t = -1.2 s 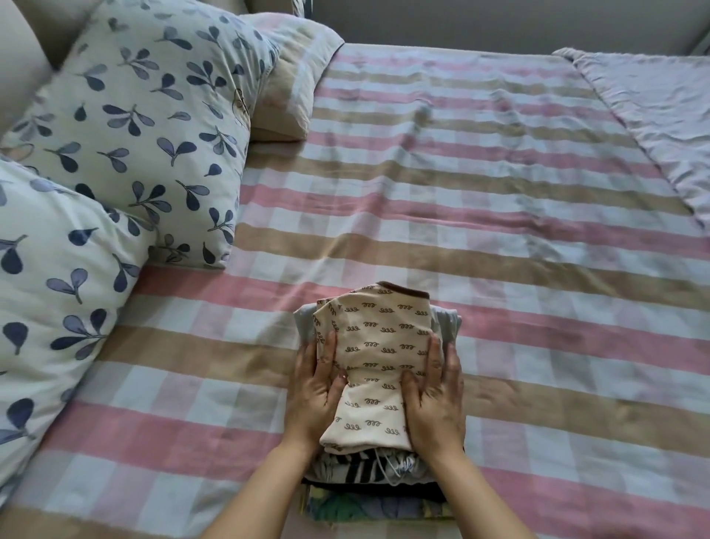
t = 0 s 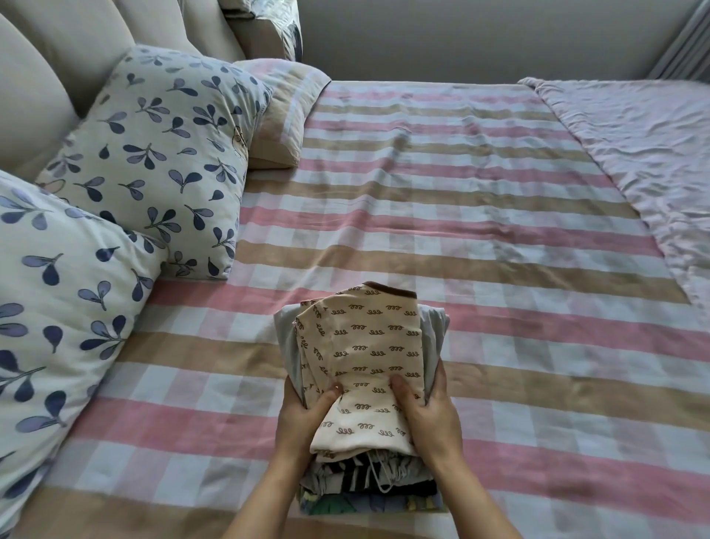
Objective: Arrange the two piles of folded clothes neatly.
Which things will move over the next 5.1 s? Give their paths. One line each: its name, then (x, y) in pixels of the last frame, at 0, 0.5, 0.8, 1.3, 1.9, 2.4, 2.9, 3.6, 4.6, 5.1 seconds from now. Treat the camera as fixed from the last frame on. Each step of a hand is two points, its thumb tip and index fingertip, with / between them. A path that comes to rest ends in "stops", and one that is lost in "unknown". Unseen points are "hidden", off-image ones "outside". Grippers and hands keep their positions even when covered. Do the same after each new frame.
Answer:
stack of folded clothes with cream patterned top: (364, 389) outside outside outside outside outside outside outside outside outside
left hand: (341, 390)/(316, 366) outside outside outside outside outside outside outside outside outside
right hand: (391, 374)/(428, 347) outside outside outside outside outside outside outside outside outside

